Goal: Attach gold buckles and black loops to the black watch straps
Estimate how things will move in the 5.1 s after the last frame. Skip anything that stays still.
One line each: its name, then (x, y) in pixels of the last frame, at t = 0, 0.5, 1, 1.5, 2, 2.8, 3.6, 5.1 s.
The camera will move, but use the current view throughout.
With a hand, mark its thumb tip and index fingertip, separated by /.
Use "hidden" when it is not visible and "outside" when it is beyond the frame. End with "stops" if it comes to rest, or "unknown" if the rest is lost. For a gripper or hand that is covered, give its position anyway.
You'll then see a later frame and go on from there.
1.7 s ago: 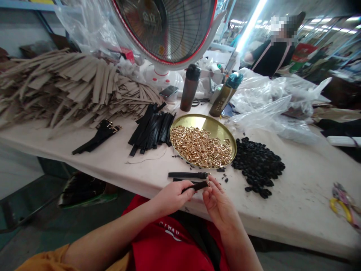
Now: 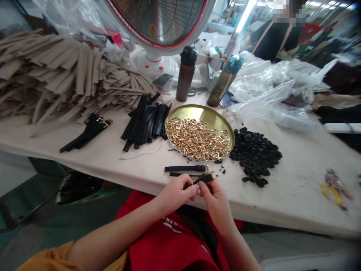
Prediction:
black watch strap: (199, 181) (201, 187) (201, 183) (207, 177) (196, 181) (203, 184) (195, 195) (200, 206)
gold buckle: (196, 181) (199, 185) (196, 181) hidden hidden hidden (196, 191) (215, 208)
small black loop: hidden hidden (243, 177) (227, 176) (208, 180) (211, 181) (202, 197) (199, 206)
left hand: (197, 187)/(191, 191) (203, 191)/(203, 185) (201, 185)/(202, 186) (207, 180)/(205, 182) (198, 184)/(199, 184) (206, 189)/(208, 186) (198, 195)/(195, 189) (198, 209)/(196, 205)
right hand: (199, 182)/(197, 185) (215, 192)/(208, 191) (243, 179)/(241, 176) (230, 180)/(228, 178) (210, 183)/(206, 175) (216, 181)/(212, 180) (204, 195)/(198, 192) (202, 204)/(202, 204)

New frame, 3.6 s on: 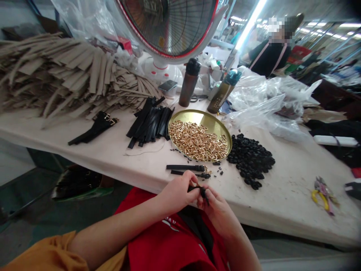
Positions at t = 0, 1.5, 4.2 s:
black watch strap: (196, 190) (201, 201) (203, 202)
gold buckle: (197, 186) (214, 204) hidden
small black loop: (203, 192) (200, 201) hidden
left hand: (199, 189)/(196, 185) (199, 204)/(197, 201) unknown
right hand: (205, 190)/(200, 187) (203, 199)/(203, 200) (215, 198)/(201, 191)

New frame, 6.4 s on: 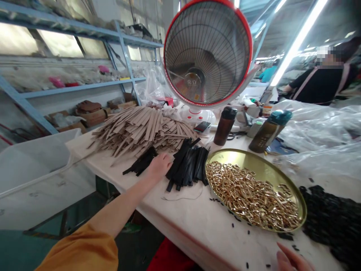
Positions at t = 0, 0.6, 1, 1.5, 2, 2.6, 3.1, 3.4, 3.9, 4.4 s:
black watch strap: hidden (238, 185) outside outside outside (252, 247) (241, 234) (239, 238) (243, 256) outside
left hand: (171, 163)/(170, 157) (217, 201)/(229, 195) outside/(259, 262) outside/(252, 270) (246, 267)/(246, 255) (267, 248)/(271, 252) (256, 228)/(257, 229) (254, 230)/(256, 231) (258, 248)/(261, 249) (269, 270)/outside

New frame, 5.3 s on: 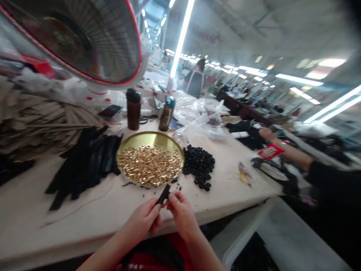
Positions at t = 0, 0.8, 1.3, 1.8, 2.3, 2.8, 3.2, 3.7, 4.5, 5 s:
black watch strap: (161, 199) hidden hidden (158, 208) (160, 199) (145, 189) (142, 217) (153, 205) (157, 215) (162, 208)
small black loop: (168, 196) hidden hidden (164, 205) hidden hidden hidden hidden hidden hidden
gold buckle: hidden hidden hidden hidden hidden (170, 167) (159, 198) (161, 211) (162, 209) (167, 203)

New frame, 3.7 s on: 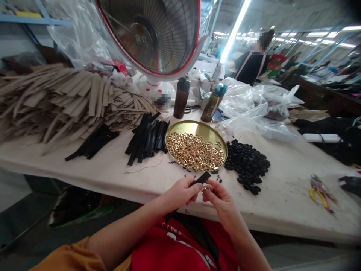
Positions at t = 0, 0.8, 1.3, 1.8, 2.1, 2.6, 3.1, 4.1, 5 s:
black watch strap: (199, 182) (199, 192) (205, 188) (207, 191) (206, 190) (204, 190) (203, 194) (208, 192) (205, 192)
gold buckle: (205, 190) (205, 189) (211, 185) (204, 197) (200, 194) (200, 194) (198, 197) (208, 190) (201, 189)
left hand: (202, 187)/(200, 193) (199, 194)/(198, 198) (204, 193)/(204, 198) (205, 196)/(202, 202) (201, 195)/(198, 200) (201, 195)/(197, 200) (199, 199)/(196, 204) (207, 197)/(203, 203) (207, 197)/(204, 193)
right hand: (206, 190)/(205, 181) (207, 188)/(206, 185) (211, 184)/(210, 184) (211, 190)/(207, 193) (205, 196)/(202, 191) (204, 196)/(204, 191) (203, 197)/(201, 197) (210, 189)/(209, 193) (210, 197)/(204, 200)

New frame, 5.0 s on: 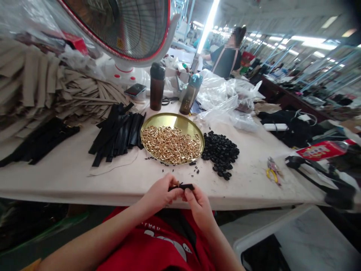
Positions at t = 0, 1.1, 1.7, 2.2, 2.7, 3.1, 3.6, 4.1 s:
black watch strap: (180, 187) (185, 182) (174, 181) (170, 177) (171, 176) (171, 177) (183, 186) (179, 197)
small black loop: hidden hidden hidden hidden hidden (208, 165) (191, 184) (186, 196)
left hand: (182, 192)/(180, 188) (182, 184)/(183, 191) (173, 183)/(174, 190) (171, 178)/(170, 186) (171, 177)/(171, 185) (171, 179)/(170, 187) (183, 189)/(183, 196) (180, 202)/(183, 200)
right hand: (185, 191)/(179, 195) (193, 178)/(186, 179) (205, 171)/(206, 169) (204, 163)/(202, 159) (208, 158)/(208, 155) (208, 166)/(207, 164) (194, 185)/(192, 185) (188, 196)/(189, 200)

